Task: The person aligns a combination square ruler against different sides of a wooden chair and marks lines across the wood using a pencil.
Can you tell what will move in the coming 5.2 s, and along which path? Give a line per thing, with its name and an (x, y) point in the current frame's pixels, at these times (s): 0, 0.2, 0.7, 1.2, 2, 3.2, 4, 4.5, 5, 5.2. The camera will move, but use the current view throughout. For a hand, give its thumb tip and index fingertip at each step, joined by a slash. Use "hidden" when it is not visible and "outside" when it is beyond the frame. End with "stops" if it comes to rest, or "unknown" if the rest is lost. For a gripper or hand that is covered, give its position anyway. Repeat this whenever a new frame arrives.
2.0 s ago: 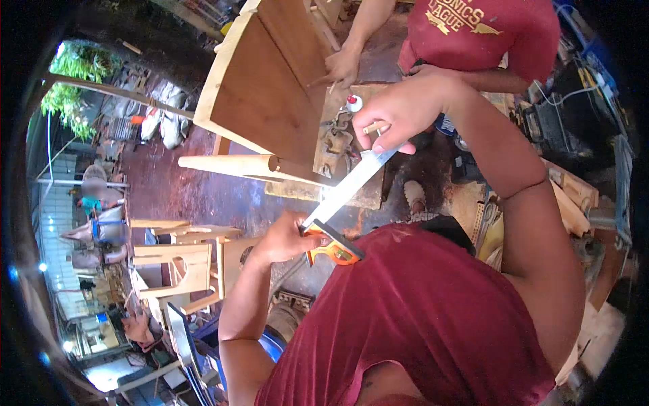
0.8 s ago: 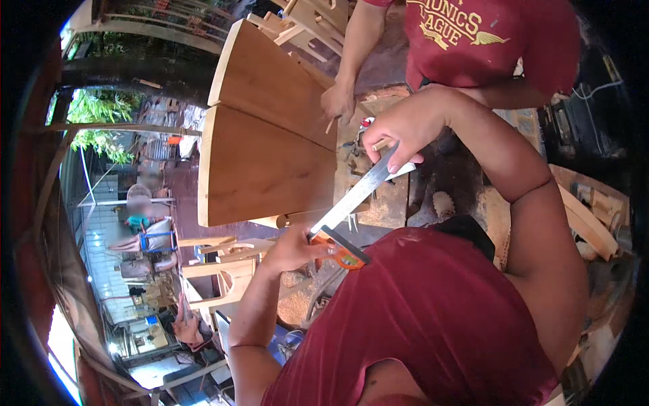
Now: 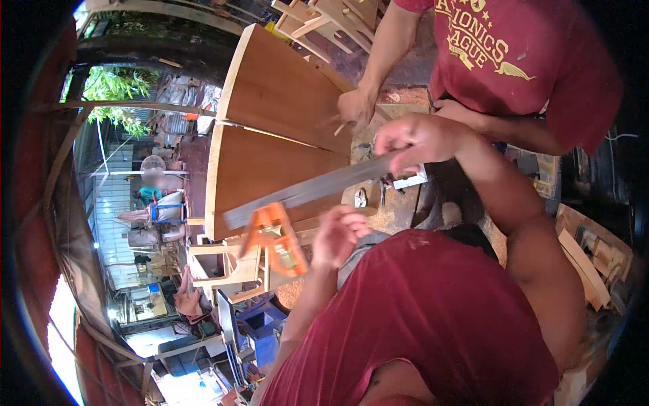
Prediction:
combination square with orange head and steel blade: (294, 196) (190, 221) (176, 300) (300, 251) (332, 256) (339, 266) (247, 146) (284, 40) (278, 37) (276, 38)
light wooden pencil: (287, 215) (259, 222) (193, 238) hidden hidden (374, 230) (375, 145) (375, 112) (361, 91) (360, 83)
left hand: (320, 221)/(348, 201) (428, 226)/(436, 220) (418, 239)/(432, 219) (255, 275)/(275, 264) (315, 278)/(314, 272) (328, 293)/(325, 286) (202, 155)/(198, 156) (254, 20)/(240, 25) (247, 23)/(231, 28) (247, 24)/(233, 30)
right hand: (392, 171)/(384, 159) (263, 190)/(256, 174) (216, 264)/(209, 252) (358, 225)/(352, 215) (381, 229)/(376, 219) (378, 242)/(371, 232) (338, 155)/(343, 150) (368, 91)/(360, 97) (372, 73)/(353, 93) (367, 57)/(357, 80)

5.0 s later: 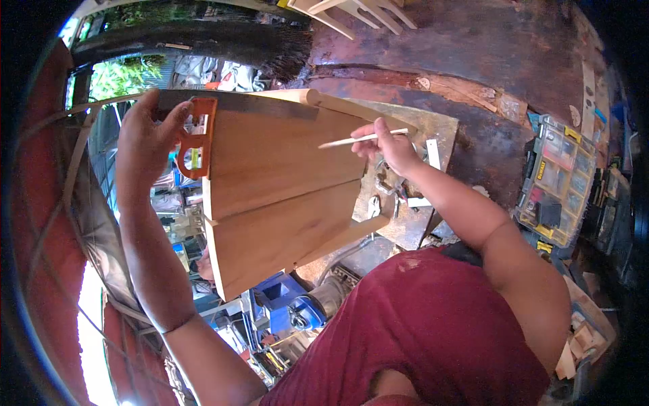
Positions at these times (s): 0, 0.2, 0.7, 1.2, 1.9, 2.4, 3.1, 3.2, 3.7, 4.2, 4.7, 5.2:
combination square with orange head and steel blade: (235, 104) (233, 107) (233, 115) (232, 118) (236, 120) (240, 119) (236, 118) (237, 118) (235, 119) (238, 119) (237, 120) (225, 228)
light wooden pencil: (363, 138) (357, 142) hidden hidden (359, 130) (373, 140) (358, 143) (358, 142) (356, 144) (358, 142) (385, 155) (407, 202)
left hand: (187, 103)/(174, 108) (187, 107)/(177, 110) (186, 120)/(178, 124) (194, 147)/(190, 131) (197, 146)/(194, 133) (196, 148)/(194, 134) (189, 148)/(185, 139) (190, 149)/(187, 140) (187, 149)/(184, 139) (192, 149)/(188, 136) (192, 149)/(190, 137) (193, 266)/(184, 246)
right hand: (378, 114)/(353, 138) (369, 103)/(355, 132) (303, 129)/(309, 112) (302, 130)/(310, 119) (382, 107)/(355, 120) (361, 125)/(353, 122) (325, 127)/(325, 124) (325, 126)/(326, 124) (323, 129)/(325, 128) (323, 129)/(325, 129) (352, 140)/(352, 139) (374, 199)/(369, 198)

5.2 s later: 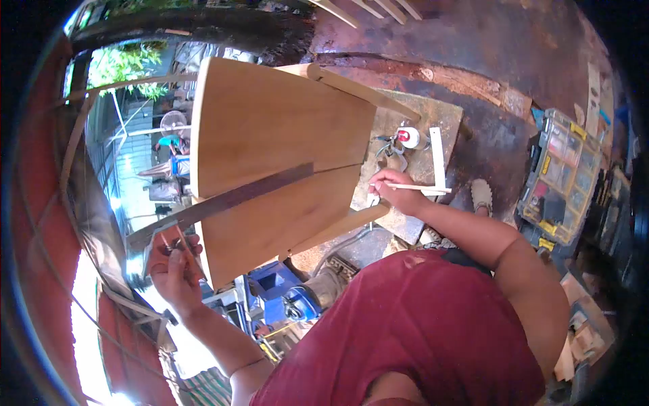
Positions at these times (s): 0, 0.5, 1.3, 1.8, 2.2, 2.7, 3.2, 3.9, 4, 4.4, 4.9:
combination square with orange head and steel blade: (213, 206) (230, 254) (239, 313) (215, 277) (220, 267) (224, 268) (222, 266) (223, 258) (220, 253) stops
light wooden pencil: (411, 187) (414, 189) (375, 268) (381, 285) (382, 290) (358, 280) (330, 250) (332, 248) (331, 246) stops
left hand: (176, 248)/(168, 226) (202, 293)/(196, 272) (224, 330)/(219, 315) (193, 290)/(191, 276) (200, 285)/(196, 272) (201, 289)/(198, 275) (200, 289)/(194, 273) (198, 288)/(192, 275) stops
right hand: (376, 182)/(370, 182) (373, 193)/(368, 194) (341, 265)/(338, 261) (348, 283)/(345, 280) (350, 285)/(348, 283) (331, 274)/(328, 271) (301, 243)/(299, 237) (303, 243)/(302, 239) (302, 243)/(301, 238) stops

